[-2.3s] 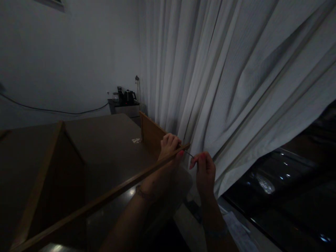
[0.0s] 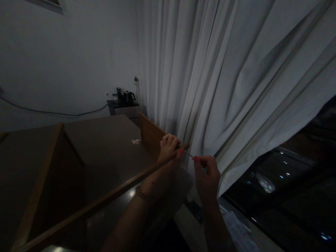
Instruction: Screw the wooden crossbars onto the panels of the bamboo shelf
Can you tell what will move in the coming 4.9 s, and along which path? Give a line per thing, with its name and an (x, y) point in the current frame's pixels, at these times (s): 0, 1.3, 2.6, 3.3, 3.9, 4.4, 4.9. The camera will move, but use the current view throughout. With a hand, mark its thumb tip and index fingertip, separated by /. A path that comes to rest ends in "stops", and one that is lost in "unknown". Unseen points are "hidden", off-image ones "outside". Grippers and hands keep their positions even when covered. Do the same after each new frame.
right hand: (196, 158)/(195, 161) (195, 160)/(189, 160) (191, 167)/(187, 158) (194, 163)/(189, 157) (196, 158)/(189, 157) (198, 159)/(189, 156) (195, 157)/(190, 155)

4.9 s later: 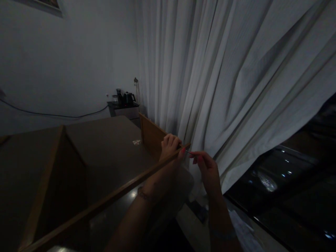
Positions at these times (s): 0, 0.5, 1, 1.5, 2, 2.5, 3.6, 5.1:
right hand: (196, 156)/(190, 155) (197, 156)/(197, 167) (198, 155)/(194, 169) (200, 153)/(193, 171) (200, 153)/(196, 171) (200, 153)/(196, 173) (197, 156)/(191, 168) (198, 156)/(194, 164)

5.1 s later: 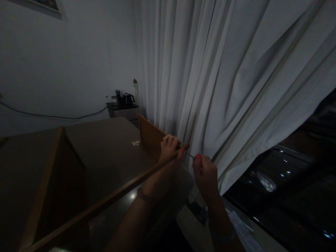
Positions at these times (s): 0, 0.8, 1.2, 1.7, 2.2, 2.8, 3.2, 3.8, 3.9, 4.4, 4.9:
right hand: (197, 157)/(193, 164) (196, 155)/(194, 169) (199, 154)/(191, 169) (198, 155)/(192, 169) (194, 159)/(191, 155) (197, 161)/(196, 151) (197, 159)/(197, 151) (195, 159)/(194, 156) (194, 159)/(194, 156) (192, 161)/(195, 159) (194, 160)/(193, 155)

